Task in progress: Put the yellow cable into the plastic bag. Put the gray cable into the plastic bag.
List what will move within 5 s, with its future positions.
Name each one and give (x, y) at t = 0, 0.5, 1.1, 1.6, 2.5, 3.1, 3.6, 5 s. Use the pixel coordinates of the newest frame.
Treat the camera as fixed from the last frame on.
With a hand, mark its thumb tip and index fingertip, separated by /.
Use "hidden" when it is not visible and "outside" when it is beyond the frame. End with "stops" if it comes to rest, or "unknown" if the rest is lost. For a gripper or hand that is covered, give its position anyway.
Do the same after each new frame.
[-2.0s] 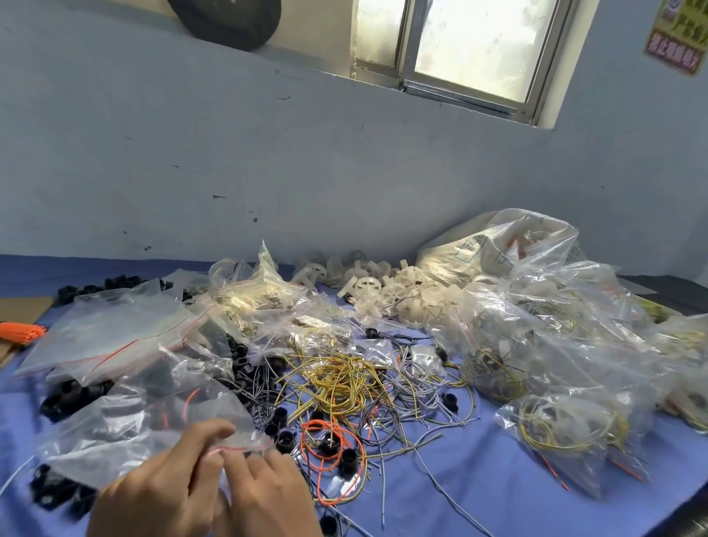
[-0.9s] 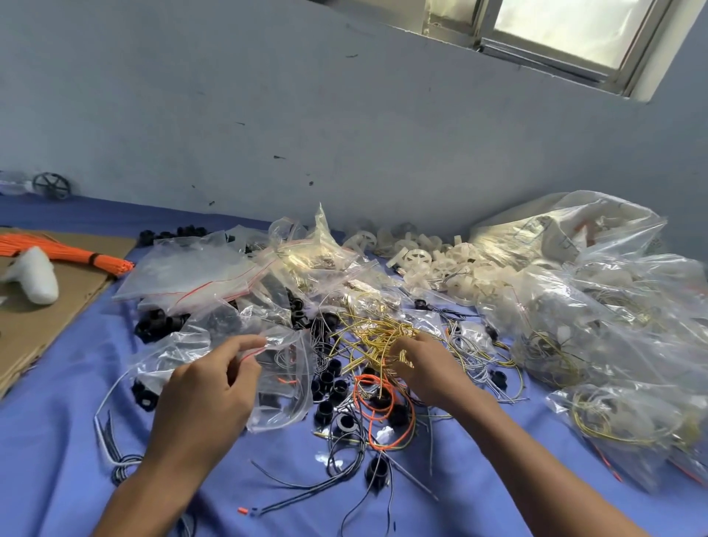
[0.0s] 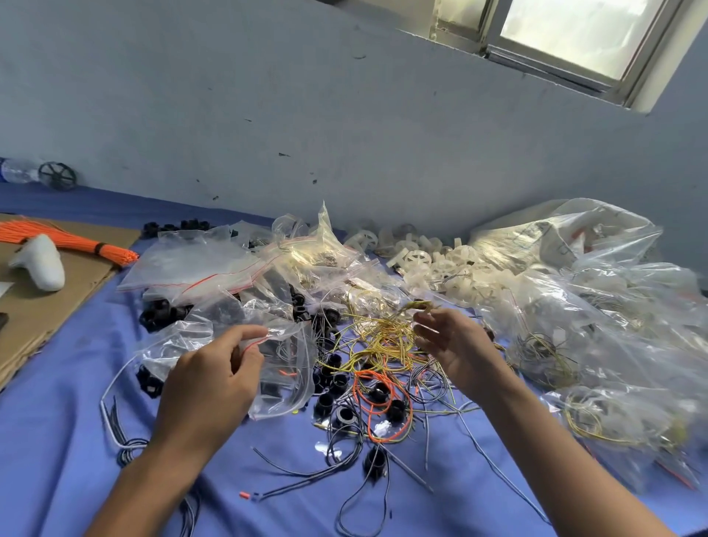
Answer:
clear zip bag with red seal: (232, 354) (233, 356) (231, 349) (230, 353) (201, 365) (193, 373) (185, 365) (194, 371)
coiled yellow cable: (412, 316) (419, 331) (422, 336) (463, 325) (308, 411) (251, 373) (236, 366) (187, 389)
left hand: (255, 344)/(268, 334) (252, 344)/(265, 334) (258, 346)/(266, 336) (272, 364)/(276, 336) (285, 369)/(298, 350) (222, 333)/(241, 320) (200, 325)/(219, 311) (280, 357)/(298, 337)
right hand: (430, 314)/(422, 314) (427, 335)/(438, 313) (440, 335)/(438, 348) (482, 338)/(472, 343) (297, 389)/(286, 405) (295, 360)/(273, 358) (305, 343)/(288, 336) (261, 398)/(251, 418)

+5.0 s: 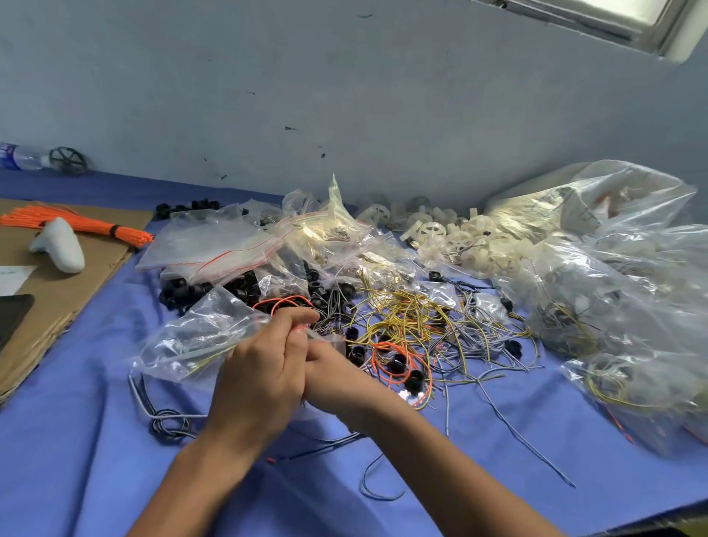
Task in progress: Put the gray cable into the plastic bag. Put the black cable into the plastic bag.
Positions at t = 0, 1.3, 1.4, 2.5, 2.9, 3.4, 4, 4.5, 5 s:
clear zip bag with red seal: (216, 343) (237, 348) (233, 350) (218, 333) (217, 329) (231, 340) (254, 353) (247, 352) (248, 352)
coiled yellow cable: (210, 360) (297, 360) (296, 362) (206, 332) (205, 341) (203, 354) (292, 363) stops
gray cable: hidden (476, 336) (484, 330) (309, 351) (260, 350) (181, 348) (182, 355) stops
black cable: (326, 443) (326, 443) (326, 443) (326, 443) (326, 443) (326, 443) (345, 420) (367, 363) (356, 381)
left hand: (299, 328)/(316, 309) (286, 321)/(304, 304) (285, 319)/(303, 303) (300, 326)/(300, 322) (281, 311)/(283, 306) (300, 323)/(308, 310) (277, 306)/(282, 307) (277, 309)/(282, 311) (283, 312)/(286, 315)
right hand: (282, 369)/(274, 388) (480, 343)/(473, 342) (500, 334)/(489, 325) (280, 383)/(276, 401) (275, 358)/(253, 343) (270, 322)/(260, 326) (360, 374)/(362, 384) (383, 339)/(377, 344) (369, 356)/(369, 375)

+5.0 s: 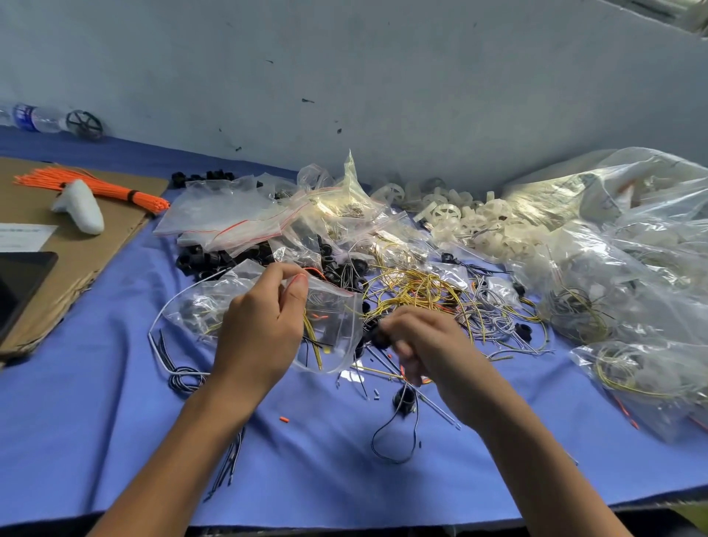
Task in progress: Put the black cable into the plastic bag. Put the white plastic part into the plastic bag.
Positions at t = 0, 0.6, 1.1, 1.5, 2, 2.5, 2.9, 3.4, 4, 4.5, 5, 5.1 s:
clear zip bag with red seal: (265, 316) (266, 312) (271, 312) (269, 310) (265, 313) (267, 310) (261, 310) (262, 310) (263, 311) (258, 295) (276, 297) (281, 306)
coiled yellow cable: (311, 332) (311, 335) (226, 312) (224, 310) (222, 314) (221, 316) (217, 318) (217, 318) (222, 319) (239, 302) (230, 290) (237, 291)
small clear packet of parts: hidden (303, 243) (303, 243) (290, 247) (350, 243) (359, 269) (353, 263) (374, 243) (366, 255) (300, 281) hidden hidden
left hand: (300, 278)/(303, 282) (301, 277)/(305, 282) (310, 280)/(315, 285) (304, 282)/(309, 284) (304, 283)/(310, 284) (303, 280)/(310, 283) (300, 280)/(307, 282) (301, 281)/(308, 284) (305, 284)/(309, 288) (349, 304)/(358, 291) (341, 310)/(345, 288) (360, 338)/(359, 317)
right hand: (384, 326)/(383, 343) (372, 330)/(356, 329) (363, 260)/(353, 259) (316, 264)/(320, 281) (357, 259)/(353, 242) (368, 269)/(366, 274) (355, 292)/(359, 298) (391, 270)/(386, 262) (415, 348)/(390, 298) (309, 331)/(297, 336) (335, 362)/(313, 357) (372, 417)/(354, 389)

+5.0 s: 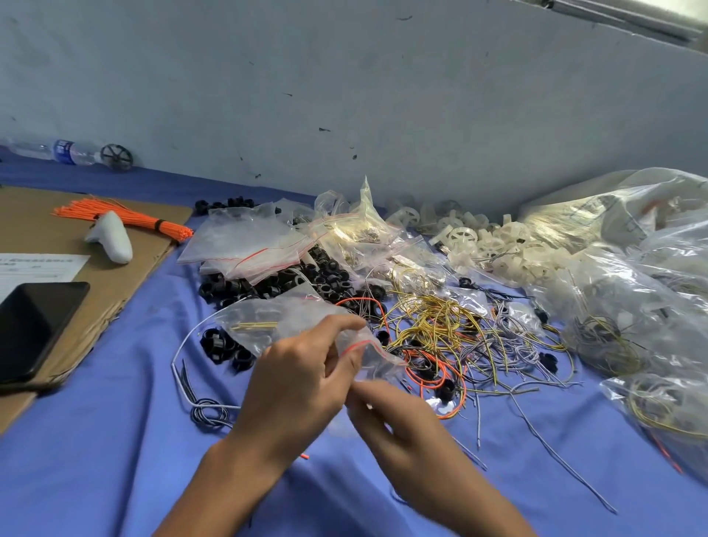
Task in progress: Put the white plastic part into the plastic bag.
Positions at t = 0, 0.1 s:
left hand: (363, 345)/(367, 323) (382, 374)/(381, 352)
right hand: (357, 399)/(335, 393) (395, 457)/(376, 428)

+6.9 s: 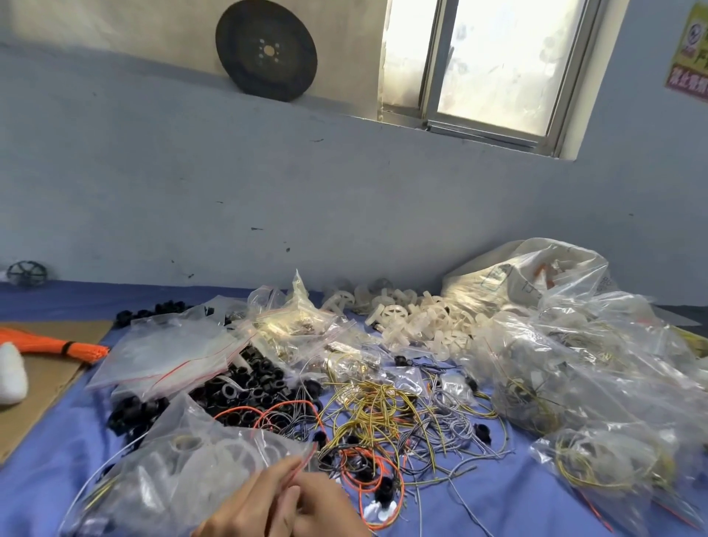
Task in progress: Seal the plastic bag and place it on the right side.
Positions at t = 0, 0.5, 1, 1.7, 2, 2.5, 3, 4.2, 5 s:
clear zip bag with red seal: hidden (196, 475) (241, 443) (426, 535) outside outside outside outside outside
white plastic wheel part: hidden (208, 486) (231, 459) (441, 531) outside outside outside outside outside

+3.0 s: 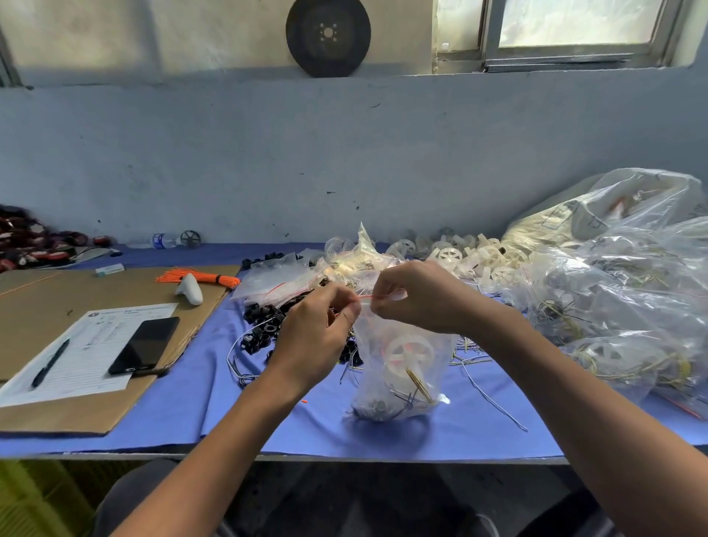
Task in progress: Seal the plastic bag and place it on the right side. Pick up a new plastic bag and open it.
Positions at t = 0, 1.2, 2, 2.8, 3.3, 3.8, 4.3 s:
clear zip bag with red seal: (400, 357) (402, 356) (400, 355) (432, 361) (631, 243) (646, 248) hidden
left hand: (357, 303)/(356, 306) (374, 299)/(373, 297) (376, 291)/(373, 290) (458, 313)/(456, 313) (358, 354)/(358, 337) (329, 393)/(336, 383) (285, 298)/(287, 296)
right hand: (375, 304)/(376, 304) (395, 299)/(395, 299) (413, 289)/(416, 288) (390, 386)/(424, 376) (644, 236)/(657, 263) (496, 329)/(496, 317) (437, 348)/(436, 343)

